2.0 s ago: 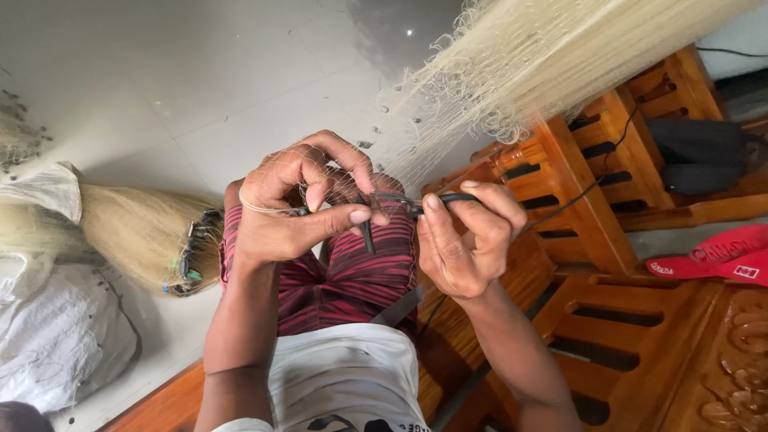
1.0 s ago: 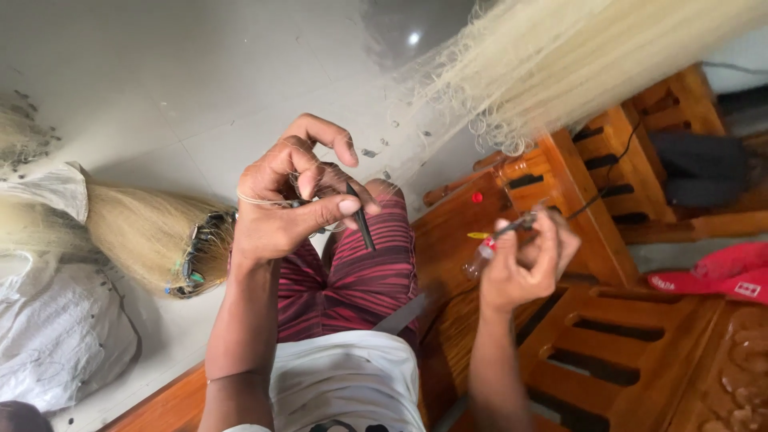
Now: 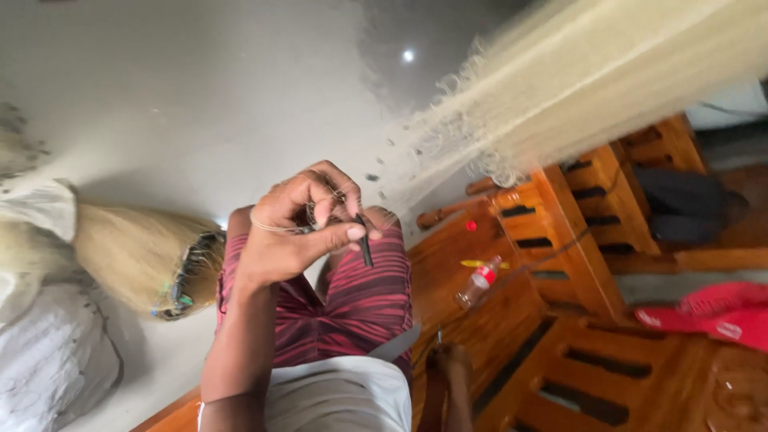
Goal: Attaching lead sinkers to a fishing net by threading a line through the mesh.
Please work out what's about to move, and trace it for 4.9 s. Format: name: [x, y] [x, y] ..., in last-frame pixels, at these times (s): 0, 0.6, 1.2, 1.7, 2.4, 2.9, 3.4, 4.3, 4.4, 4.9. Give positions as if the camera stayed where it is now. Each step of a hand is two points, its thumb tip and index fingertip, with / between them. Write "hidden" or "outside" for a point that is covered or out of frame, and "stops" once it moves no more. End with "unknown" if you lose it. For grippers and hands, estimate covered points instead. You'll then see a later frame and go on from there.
black netting needle: [364, 242] [384, 271] [426, 281] [416, 265] [393, 249] [390, 250] [389, 245] [506, 229] [521, 228] [586, 230]
cream fishing net with sinkers: [522, 108] [593, 135] [584, 167] [563, 164] [537, 152] [531, 155] [524, 152] [521, 154] [521, 156] [526, 161]
left hand: [361, 229]/[317, 226] [389, 260]/[348, 259] [379, 268]/[354, 263] [373, 267]/[338, 256] [368, 244]/[330, 243] [367, 244]/[331, 249] [366, 244]/[324, 243] [364, 237]/[320, 233] [363, 239]/[319, 235] [357, 240]/[313, 235]
right hand: [438, 352]/[437, 351] [375, 291]/[387, 279] [419, 288]/[428, 284] [410, 266]/[416, 262] [384, 255]/[397, 247] [379, 255]/[392, 247] [377, 252]/[391, 245] [498, 240]/[490, 229] [511, 238]/[504, 227] [570, 238]/[567, 233]

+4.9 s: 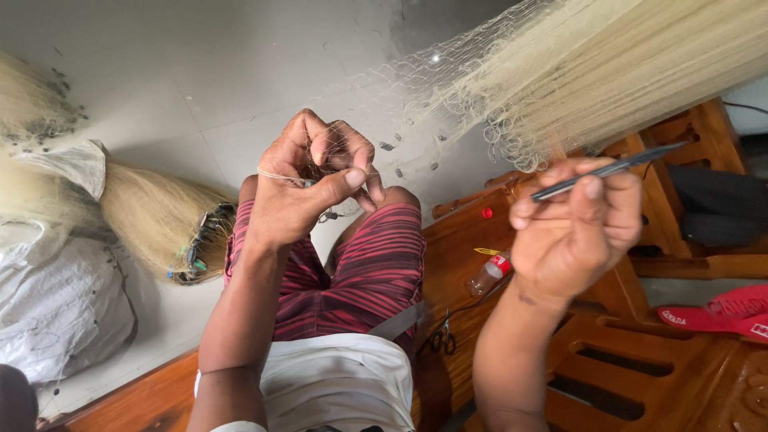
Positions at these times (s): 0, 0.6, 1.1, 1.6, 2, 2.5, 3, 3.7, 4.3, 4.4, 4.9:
black netting needle: [605, 172] [628, 181] [643, 188] [625, 195] [466, 212] [413, 187] [401, 189] [385, 196] [322, 366] [340, 330] [402, 211]
cream fishing net with sinkers: [544, 89] [529, 88] [531, 88] [525, 87] [527, 87] [529, 88] [522, 89] [550, 95] [566, 84] [563, 89] [562, 89]
left hand: [363, 174]/[320, 162] [356, 174]/[311, 163] [356, 174]/[309, 162] [357, 175]/[310, 163] [357, 178]/[310, 169] [363, 185]/[309, 176] [370, 200]/[319, 182] [383, 203]/[344, 184] [386, 196]/[331, 179] [382, 194]/[328, 179] [378, 200]/[322, 182]
right hand: [587, 180]/[584, 177] [617, 188]/[609, 188] [630, 196]/[621, 194] [608, 204]/[596, 199] [461, 212]/[458, 198] [424, 189]/[418, 169] [431, 194]/[420, 187] [368, 205]/[370, 169] [341, 406]/[315, 408] [364, 388]/[346, 389] [415, 222]/[412, 209]

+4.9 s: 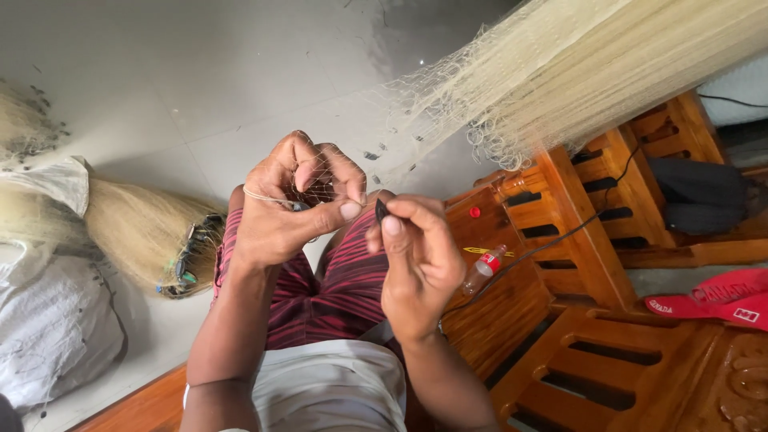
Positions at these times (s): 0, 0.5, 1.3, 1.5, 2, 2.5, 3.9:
black netting needle: [382, 212] [383, 210] [397, 243] [401, 251] [410, 272] [393, 313] [376, 272]
cream fishing net with sinkers: [528, 88] [520, 89] [511, 89] [511, 91] [511, 87] [505, 86] [535, 90]
left hand: [357, 203]/[300, 188] [354, 198]/[296, 185] [343, 195]/[290, 188] [345, 198]/[290, 190] [344, 196]/[291, 187] [348, 206]/[297, 197] [344, 202]/[305, 197]
right hand: [394, 223]/[391, 211] [395, 218]/[390, 193] [416, 226]/[420, 200] [379, 226]/[384, 207] [396, 262]/[384, 253] [378, 301]/[365, 297] [374, 289]/[357, 244]

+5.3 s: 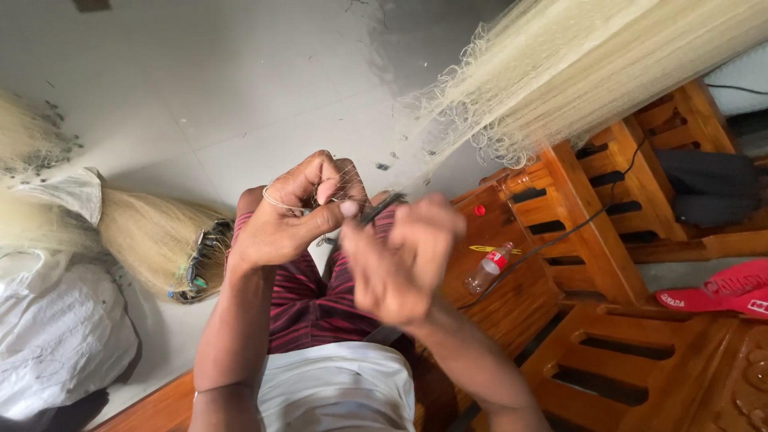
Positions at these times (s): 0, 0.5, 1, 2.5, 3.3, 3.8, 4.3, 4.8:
black netting needle: [374, 212] [304, 293] [398, 208] hidden [406, 238] [427, 232] [420, 240] [445, 226]
cream fishing net with sinkers: [530, 85] [529, 84] [526, 84] [513, 81] [523, 87] [518, 84] stops
left hand: [363, 213]/[331, 212] [347, 204]/[298, 191] [343, 204]/[291, 193] [337, 205]/[303, 196] [362, 224]/[307, 204] [359, 210]/[304, 200] [357, 209]/[305, 202] [360, 213]/[310, 202]
right hand: [348, 255]/[335, 243] [302, 364]/[300, 364] [395, 208]/[389, 197] [384, 401]/[370, 367] [379, 238]/[377, 230] [400, 239]/[398, 223] [394, 253]/[384, 240] [421, 242]/[408, 235]

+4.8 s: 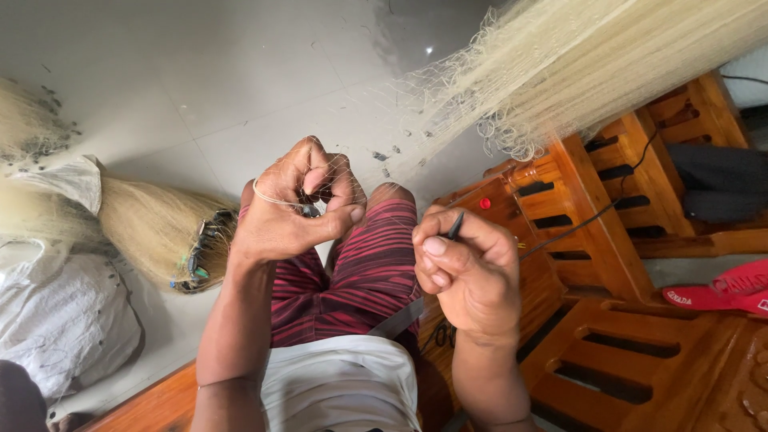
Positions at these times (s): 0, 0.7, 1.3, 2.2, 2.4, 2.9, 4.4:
black netting needle: [455, 228] [485, 204] [471, 202] [447, 193] [433, 199] [428, 204] [375, 248]
cream fishing net with sinkers: [534, 79] [541, 77] [551, 75] [554, 85] [550, 85] [532, 87] [540, 72]
left hand: [366, 213]/[314, 201] [374, 213]/[323, 198] [358, 195]/[315, 192] [355, 201]/[325, 203] stops
right hand: [429, 244]/[416, 237] [456, 222]/[448, 220] [465, 218]/[459, 174] [438, 185]/[435, 179] [426, 195]/[418, 193] [431, 194]/[424, 200] [335, 274]/[344, 277]

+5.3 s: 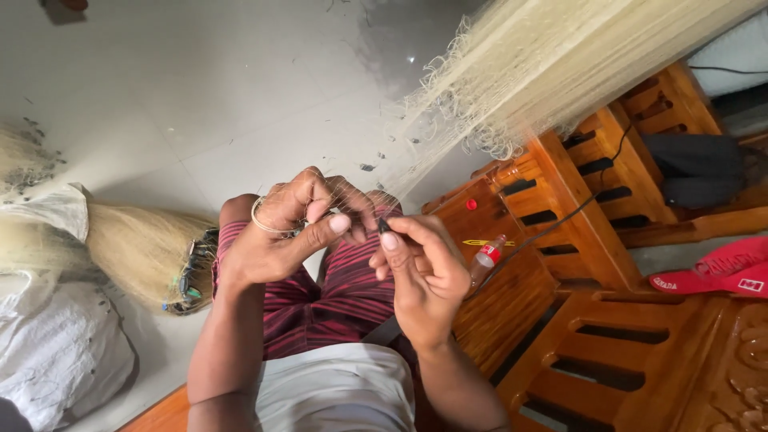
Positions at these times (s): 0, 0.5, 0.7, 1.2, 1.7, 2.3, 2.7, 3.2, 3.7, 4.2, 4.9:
black netting needle: [384, 228] [429, 251] [429, 259] [412, 249] [445, 270] [397, 306] [391, 307] [383, 309] [417, 282] [381, 282] [389, 294]
cream fishing net with sinkers: [516, 82] [510, 82] [514, 84] [521, 89] [500, 89] [469, 109] [494, 111] [509, 104] [513, 100] [514, 102] [523, 95]
left hand: [345, 217]/[310, 220] [339, 208]/[309, 211] [343, 207]/[309, 216] [339, 208]/[306, 214] [350, 229]/[313, 230] [348, 257]/[317, 254] [345, 265]/[310, 259] [342, 259]/[305, 256] [345, 244]/[283, 233] [344, 243]/[290, 234] [358, 234]/[304, 232]
right hand: [390, 238]/[391, 225] [431, 261]/[435, 233] [423, 272]/[420, 265] [384, 248]/[380, 239] [418, 277]/[410, 266] [377, 300]/[371, 294] [375, 310]/[366, 300] [366, 301]/[355, 299] [397, 286]/[387, 282] [360, 283]/[348, 277] [368, 292]/[356, 293]

